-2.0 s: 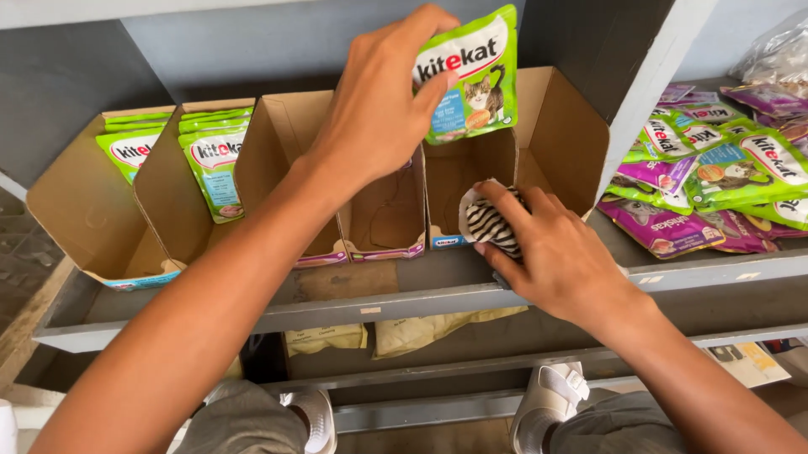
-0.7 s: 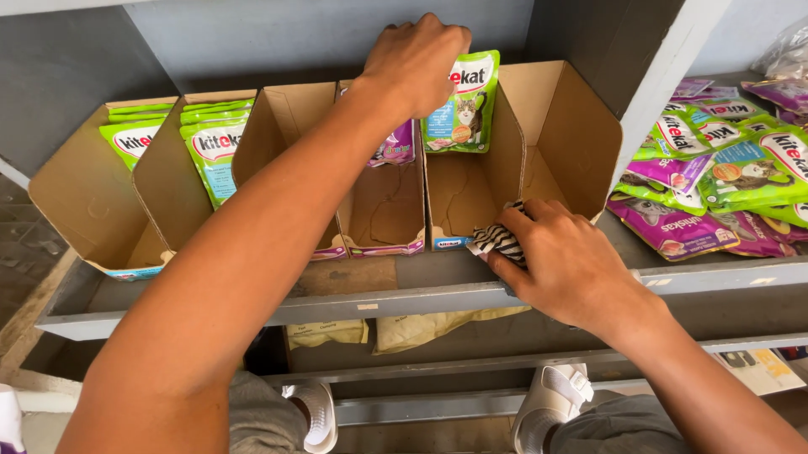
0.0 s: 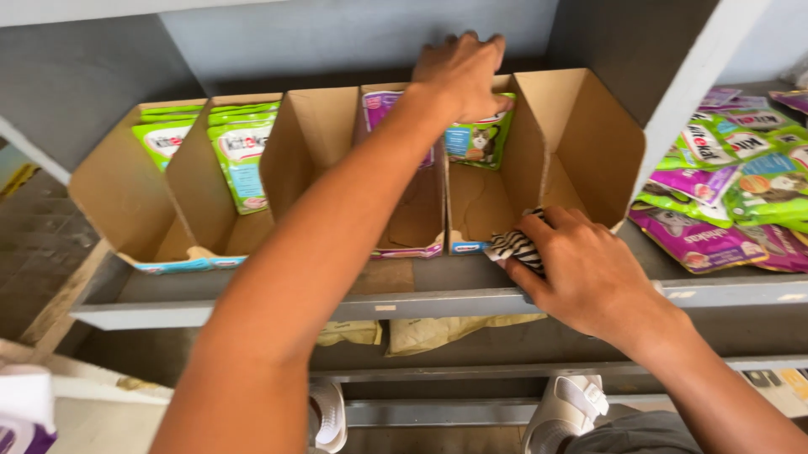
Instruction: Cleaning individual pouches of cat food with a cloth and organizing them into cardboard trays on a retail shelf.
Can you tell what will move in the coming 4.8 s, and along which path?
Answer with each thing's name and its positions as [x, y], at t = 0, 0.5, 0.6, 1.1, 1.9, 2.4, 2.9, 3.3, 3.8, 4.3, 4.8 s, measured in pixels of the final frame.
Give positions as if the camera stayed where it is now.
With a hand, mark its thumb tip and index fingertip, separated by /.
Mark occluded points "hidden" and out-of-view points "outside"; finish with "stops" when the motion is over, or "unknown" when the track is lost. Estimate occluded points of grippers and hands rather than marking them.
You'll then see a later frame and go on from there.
green Kitekat pouch: [478, 130] [477, 118] [478, 121] [485, 114] [476, 119] [472, 120] [471, 122] [485, 105] stops
black and white striped cloth: [518, 247] [519, 246] [522, 248] [526, 238] [518, 246] [513, 245] [512, 247] [515, 245] [512, 242] [512, 244] [499, 243]
left hand: [507, 107]/[487, 66] [485, 107]/[475, 88] [473, 106]/[473, 75] [460, 87]/[467, 82] [487, 94]/[466, 89] [430, 93]/[462, 85] [478, 91]/[464, 90] [488, 42]/[464, 71] [489, 42]/[454, 95] [496, 81]/[486, 74] [701, 198]/[667, 195]
right hand: [513, 260]/[528, 236] [515, 262]/[530, 234] [516, 262]/[531, 236] [518, 252]/[533, 230] [513, 261]/[531, 235] [510, 263]/[524, 238] [509, 264]/[523, 238] [510, 263]/[525, 237] [527, 259]/[522, 234] [515, 268]/[517, 237] [510, 268]/[514, 223]

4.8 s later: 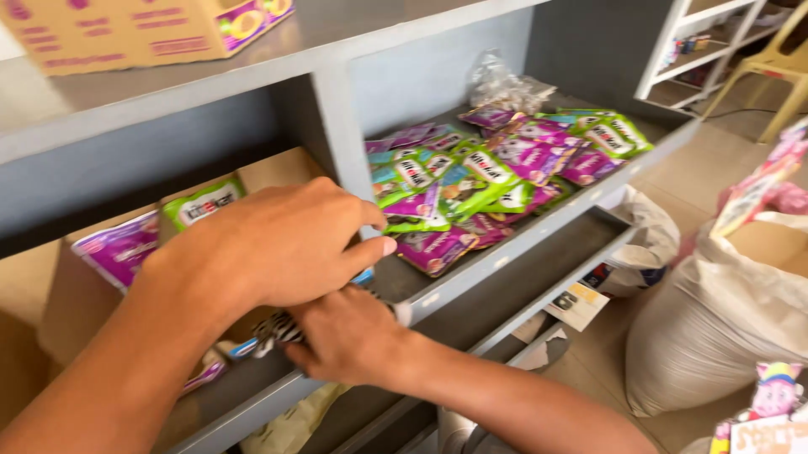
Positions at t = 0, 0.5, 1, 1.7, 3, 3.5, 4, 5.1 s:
black and white striped cloth: [280, 330] [386, 302] [260, 330] [281, 324] [315, 274] [199, 306] [191, 310] [219, 326]
purple Whiskas pouch: [528, 154] [528, 154] [528, 154] [540, 162] [225, 280] [137, 274] [132, 274] [194, 254]
left hand: [371, 245]/[368, 244] [495, 168]/[514, 168] [508, 153]/[531, 131] [516, 155]/[525, 133] [218, 306]/[202, 240] [99, 332]/[189, 271] [77, 336]/[185, 276] [117, 329]/[216, 274]
right hand: [298, 349]/[290, 305] [315, 347]/[318, 331] [312, 394]/[315, 377] [298, 370]/[301, 347] [330, 316]/[331, 265] [219, 387]/[173, 300] [199, 386]/[150, 300] [243, 382]/[171, 312]

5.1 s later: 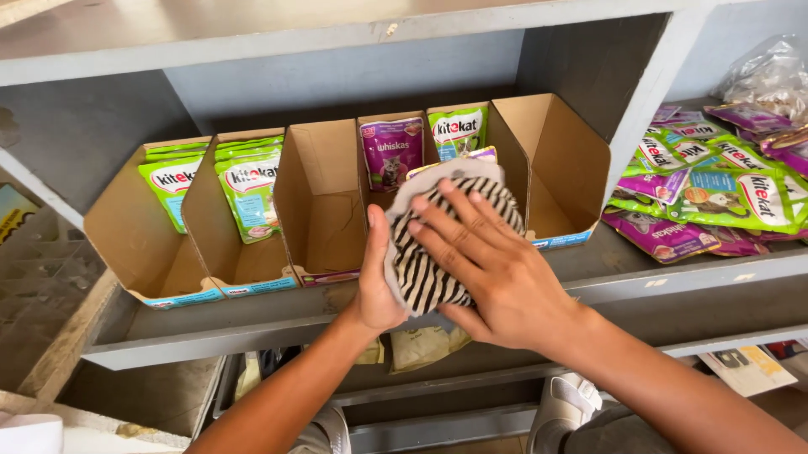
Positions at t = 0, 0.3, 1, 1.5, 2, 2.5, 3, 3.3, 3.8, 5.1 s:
black and white striped cloth: [448, 240] [444, 236] [444, 225] [457, 231] [457, 213] [443, 244] [457, 223] [458, 225] [462, 214] [461, 211]
purple Whiskas pouch: [448, 170] [445, 168] [417, 174] [430, 181] [416, 196] [438, 179] [436, 176] [438, 175] [423, 201] [427, 277]
left hand: [373, 214]/[451, 194] [366, 209]/[445, 187] [366, 211]/[446, 188] [394, 213]/[429, 186] [382, 196]/[428, 174] [355, 207]/[439, 183] [353, 208]/[441, 182] [354, 210]/[441, 188] [356, 206]/[435, 171] [381, 215]/[451, 189]
right hand: [446, 294]/[423, 214] [444, 297]/[420, 213] [449, 284]/[422, 203] [448, 286]/[436, 204] [451, 268]/[445, 192] [442, 292]/[431, 212] [446, 287]/[434, 207] [447, 287]/[434, 208] [458, 271]/[447, 194] [449, 284]/[428, 199]

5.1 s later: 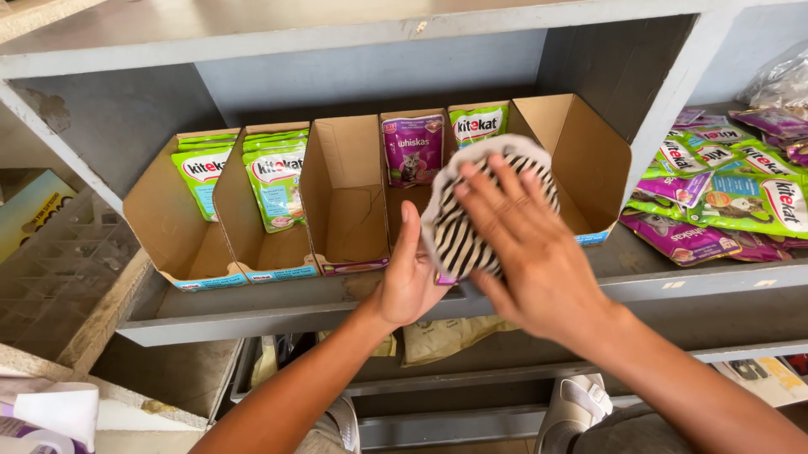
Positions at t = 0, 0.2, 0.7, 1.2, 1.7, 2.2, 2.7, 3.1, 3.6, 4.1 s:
black and white striped cloth: [484, 208] [475, 213] [455, 252] [471, 233] [458, 237] [461, 244] [466, 215] [476, 213] [450, 241] [457, 243]
purple Whiskas pouch: [447, 272] [436, 270] [456, 176] [435, 182] [440, 178] [447, 177] [440, 184] [433, 180] [439, 179] [459, 173]
left hand: [404, 210]/[474, 187] [391, 204]/[474, 183] [368, 197]/[447, 179] [358, 195]/[439, 173] [409, 199]/[450, 186] [378, 198]/[455, 178] [378, 195]/[462, 174] [379, 197]/[455, 174] [367, 192]/[443, 169] [373, 195]/[457, 180]
right hand: [468, 280]/[452, 195] [472, 277]/[451, 197] [458, 305]/[428, 233] [461, 294]/[451, 213] [471, 285]/[450, 208] [463, 304]/[439, 225] [472, 276]/[448, 201] [459, 280]/[446, 203] [459, 299]/[430, 228] [462, 297]/[434, 221]

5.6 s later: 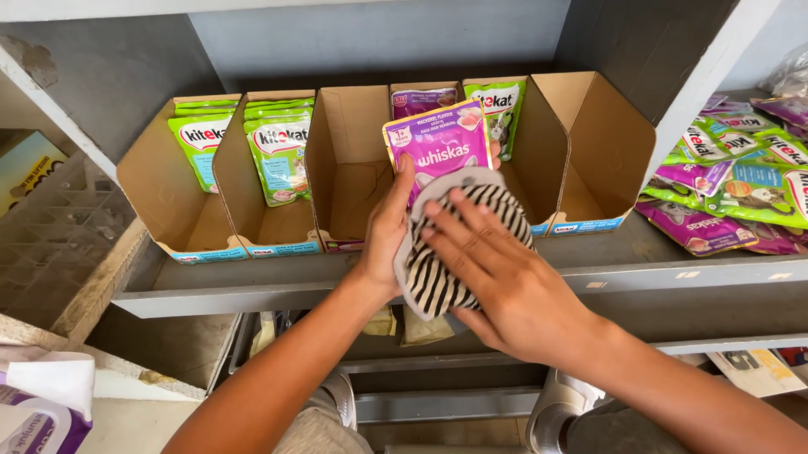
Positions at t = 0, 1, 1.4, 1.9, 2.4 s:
black and white striped cloth: [460, 243] [482, 206] [468, 227] [485, 203] [465, 217]
left hand: [404, 162]/[461, 151] [395, 168]/[462, 151] [382, 166]/[465, 167] [411, 169]/[456, 149] [409, 167]/[445, 161]
right hand: [459, 300]/[435, 221] [470, 270]/[455, 190] [464, 281]/[440, 206] [478, 264]/[464, 183] [473, 269]/[455, 190]

